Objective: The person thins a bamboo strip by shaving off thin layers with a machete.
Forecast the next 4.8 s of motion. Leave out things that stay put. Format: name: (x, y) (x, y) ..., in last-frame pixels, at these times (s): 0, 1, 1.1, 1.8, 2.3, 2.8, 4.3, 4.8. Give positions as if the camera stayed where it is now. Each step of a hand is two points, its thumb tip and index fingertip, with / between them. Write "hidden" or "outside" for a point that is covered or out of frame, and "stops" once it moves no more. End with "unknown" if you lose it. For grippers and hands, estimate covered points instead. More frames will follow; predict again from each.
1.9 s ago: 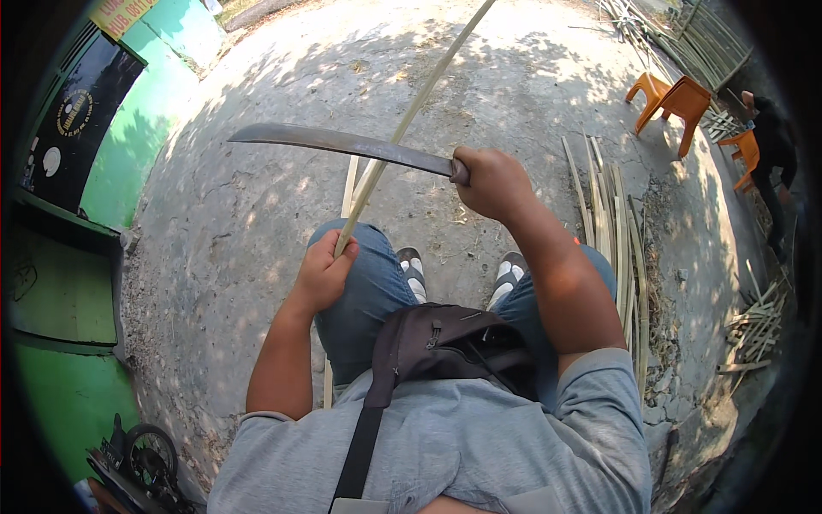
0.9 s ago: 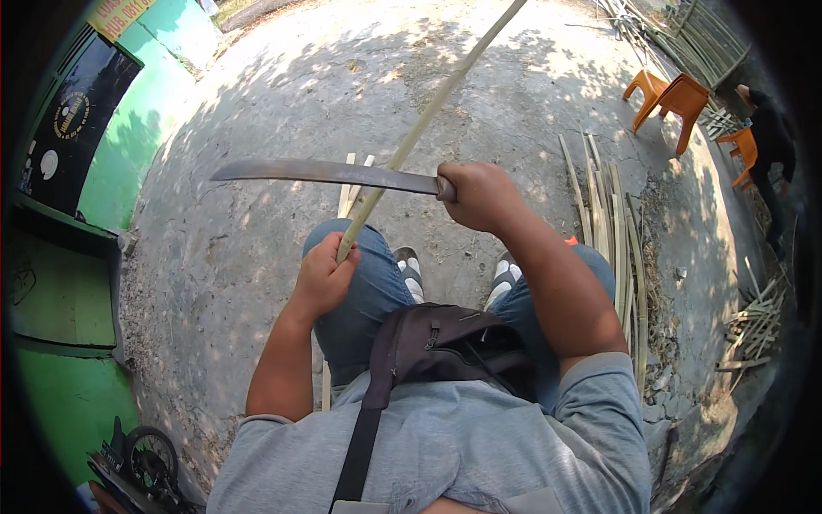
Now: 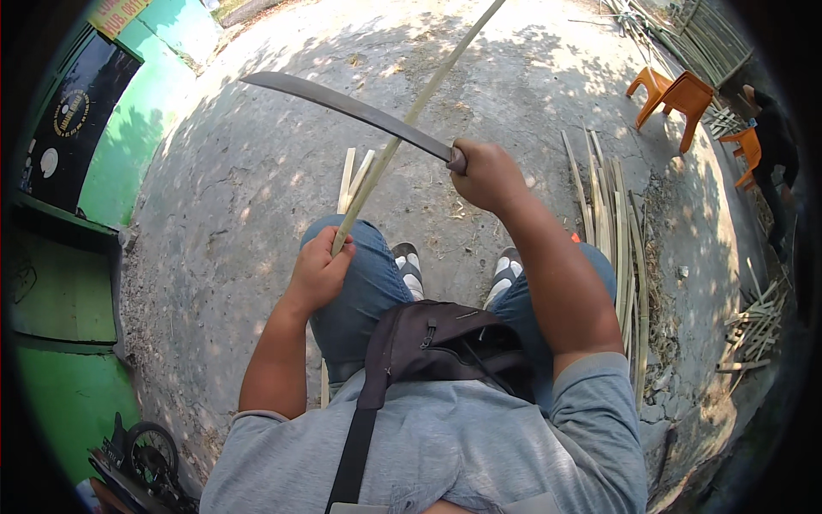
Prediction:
machete: (372, 116) (361, 138) (349, 134) (361, 144) (382, 96) (373, 104) (360, 139) (341, 161)
left hand: (352, 242)/(347, 240) (350, 250)/(346, 240) (348, 251)/(345, 242) (348, 253)/(346, 245) (346, 254)/(346, 245) (343, 254)/(344, 246) (352, 267)/(346, 251) (350, 268)/(346, 252)
right hand: (457, 161)/(458, 161) (463, 164)/(463, 161) (455, 168)/(455, 165) (466, 162)/(467, 160) (476, 145)/(478, 145) (473, 148)/(477, 149) (477, 153)/(477, 148) (452, 163)/(454, 159)

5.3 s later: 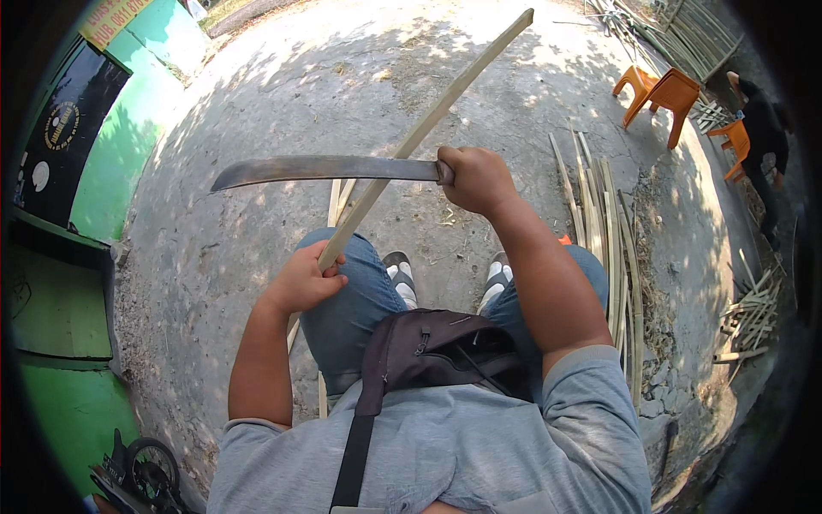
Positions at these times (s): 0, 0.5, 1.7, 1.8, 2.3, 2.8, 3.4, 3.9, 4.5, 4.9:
machete: (345, 167) (327, 198) (357, 136) (369, 124) (389, 102) (395, 92) (403, 86) (359, 177) (379, 136) (397, 107)
long bamboo strip: (378, 186) (375, 185) (380, 182) (384, 180) (386, 183) (384, 179) (385, 179) (390, 182) (380, 175) (393, 179)
right hand: (448, 169)/(449, 165) (426, 183)/(431, 179) (455, 158)/(458, 156) (465, 151)/(469, 151) (471, 144)/(476, 146) (480, 142)/(484, 143) (489, 135)/(492, 136) (462, 169)/(463, 167) (484, 148)/(485, 149) (496, 144)/(498, 146)

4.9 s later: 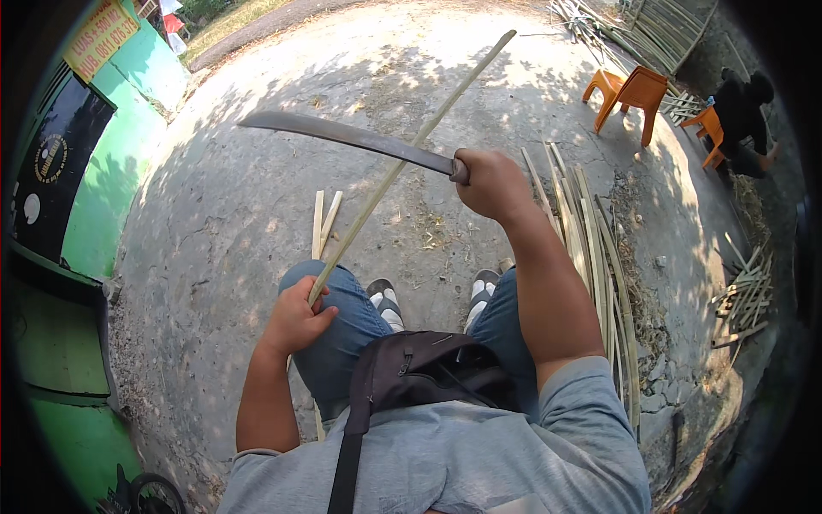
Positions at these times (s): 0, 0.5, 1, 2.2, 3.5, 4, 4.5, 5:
machete: (367, 140) (367, 129) (355, 149) (305, 238) (342, 162) (327, 208) (342, 149) (342, 145)
long bamboo strip: (369, 209) (367, 207) (368, 206) (349, 215) (353, 212) (354, 215) (364, 220) (355, 206)
right hand: (464, 167)/(466, 169) (464, 164)/(463, 164) (454, 175)/(455, 175) (401, 227)/(400, 225) (438, 184)/(439, 184) (424, 202)/(425, 199) (438, 177)/(445, 174) (440, 174)/(446, 172)

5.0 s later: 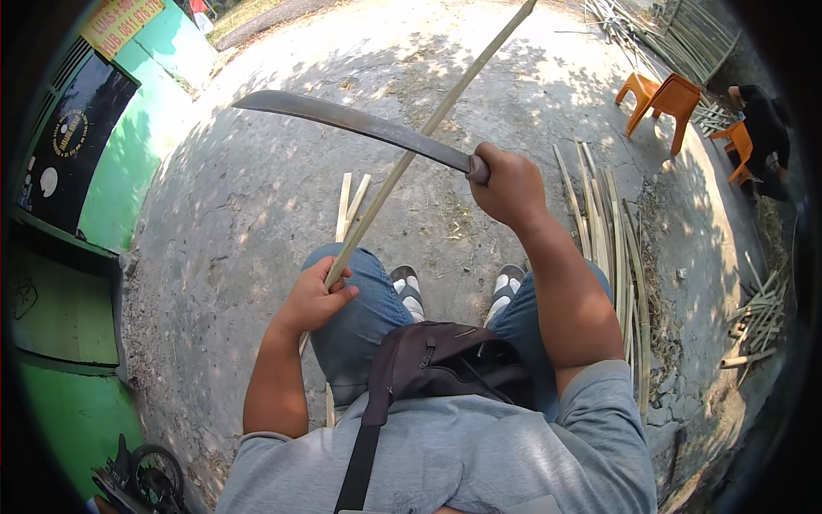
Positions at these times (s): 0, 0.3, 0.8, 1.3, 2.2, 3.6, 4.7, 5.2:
machete: (376, 127) (381, 121) (388, 109) (405, 80) (568, 78) (542, 85) (345, 175) (344, 179)
long bamboo strip: (385, 190) (387, 190) (388, 186) (389, 186) (409, 191) (424, 202) (367, 210) (366, 212)
left hand: (356, 290)/(350, 274) (356, 289)/(350, 273) (356, 289)/(349, 273) (357, 288)/(349, 272) (350, 309)/(344, 294) (379, 295)/(380, 275) (350, 294)/(349, 284) (351, 292)/(350, 282)
right hand: (475, 164)/(481, 162) (477, 159)/(483, 160) (483, 154)/(490, 156) (479, 153)/(491, 149) (514, 117)/(516, 129) (484, 137)/(469, 138) (447, 197)/(448, 194) (444, 197)/(444, 195)

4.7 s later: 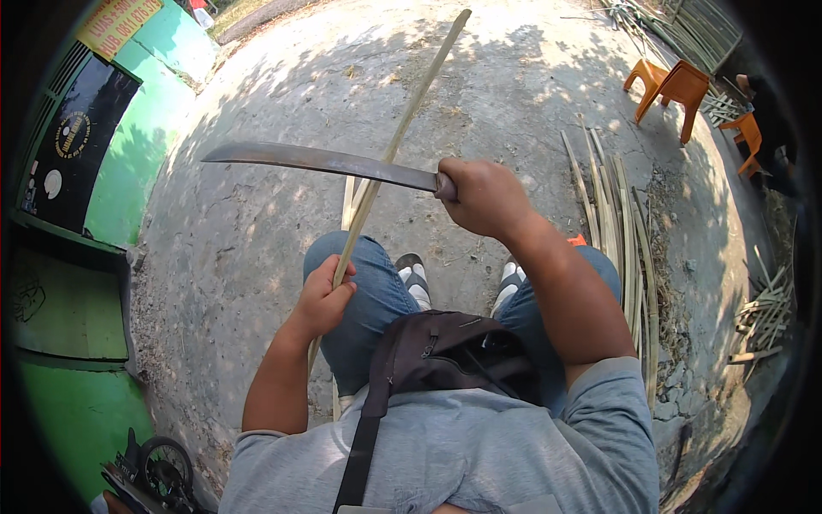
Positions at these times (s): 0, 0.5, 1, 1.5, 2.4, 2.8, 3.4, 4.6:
machete: (344, 163) (344, 167) (344, 167) (348, 165) (357, 152) (356, 154) (350, 174) (364, 140)
right hand: (450, 183)/(451, 180) (447, 184)/(447, 182) (448, 185)/(449, 180) (455, 179)/(456, 175) (458, 177)/(459, 171) (452, 186)/(465, 173) (444, 182)/(463, 176) (456, 161)/(466, 162)

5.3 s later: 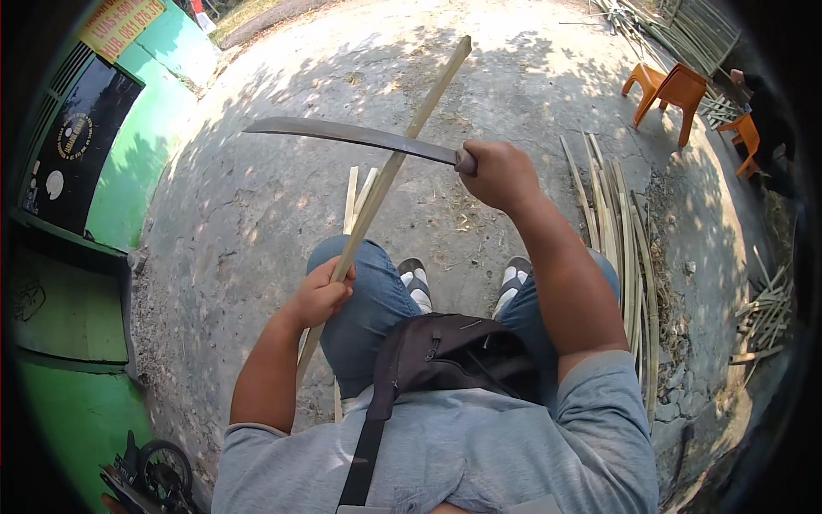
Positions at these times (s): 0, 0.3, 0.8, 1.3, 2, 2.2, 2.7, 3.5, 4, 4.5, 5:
machete: (372, 136) (372, 134) (367, 136) (358, 163) (393, 118) (360, 182) (356, 196) (420, 103) (419, 98) (364, 167) (356, 220)
right hand: (463, 158)/(472, 162) (466, 160)/(472, 159) (461, 159)/(472, 161) (450, 170)/(460, 167) (479, 146)/(488, 149) (455, 174)/(465, 173) (456, 180)/(465, 175) (493, 145)/(496, 145) (489, 140)/(499, 145) (463, 163)/(469, 164) (448, 193)/(451, 188)

